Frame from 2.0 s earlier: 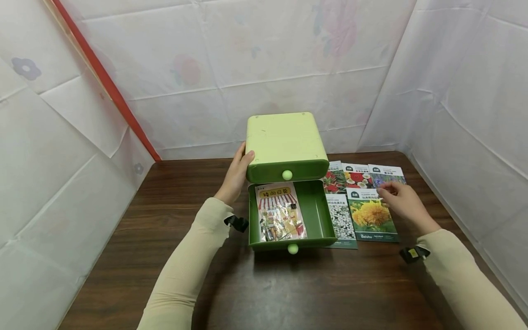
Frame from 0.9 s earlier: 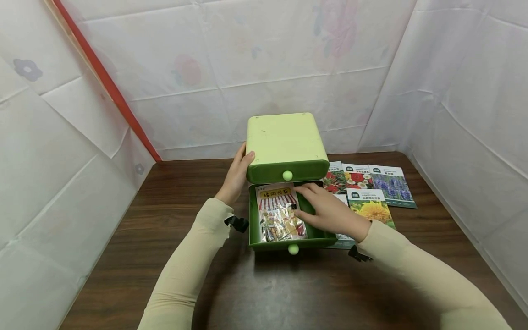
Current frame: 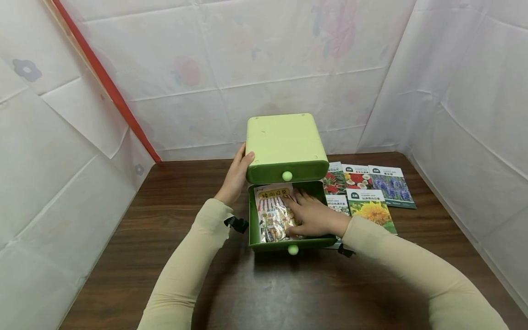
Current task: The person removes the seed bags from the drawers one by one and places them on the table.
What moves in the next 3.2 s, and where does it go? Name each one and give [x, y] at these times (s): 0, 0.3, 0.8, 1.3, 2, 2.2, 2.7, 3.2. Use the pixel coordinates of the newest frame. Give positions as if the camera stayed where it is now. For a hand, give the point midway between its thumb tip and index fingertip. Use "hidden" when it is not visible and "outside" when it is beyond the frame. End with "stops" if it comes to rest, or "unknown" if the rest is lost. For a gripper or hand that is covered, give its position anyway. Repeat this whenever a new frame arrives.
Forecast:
pink seed packet with striped awning illustration: [278, 213] [276, 213] [276, 214] [275, 213] [275, 213] [275, 213] [279, 210] [292, 214]
right hand: [276, 213] [276, 210] [279, 201] [284, 195] [285, 203] [285, 204] [289, 198] [298, 201]

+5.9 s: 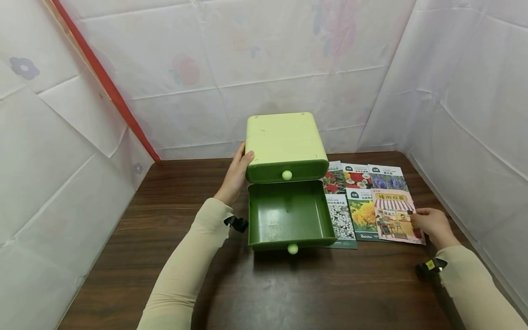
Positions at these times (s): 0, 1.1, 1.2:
right hand: [411, 217] [398, 195] [390, 192]

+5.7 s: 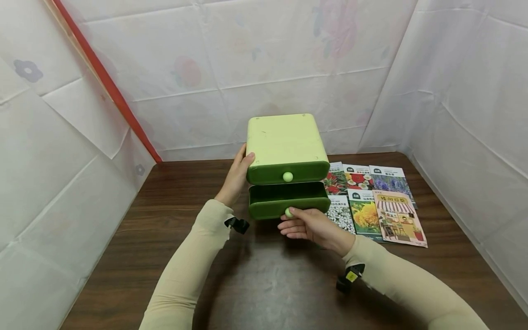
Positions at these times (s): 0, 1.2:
right hand: [278, 215] [275, 196]

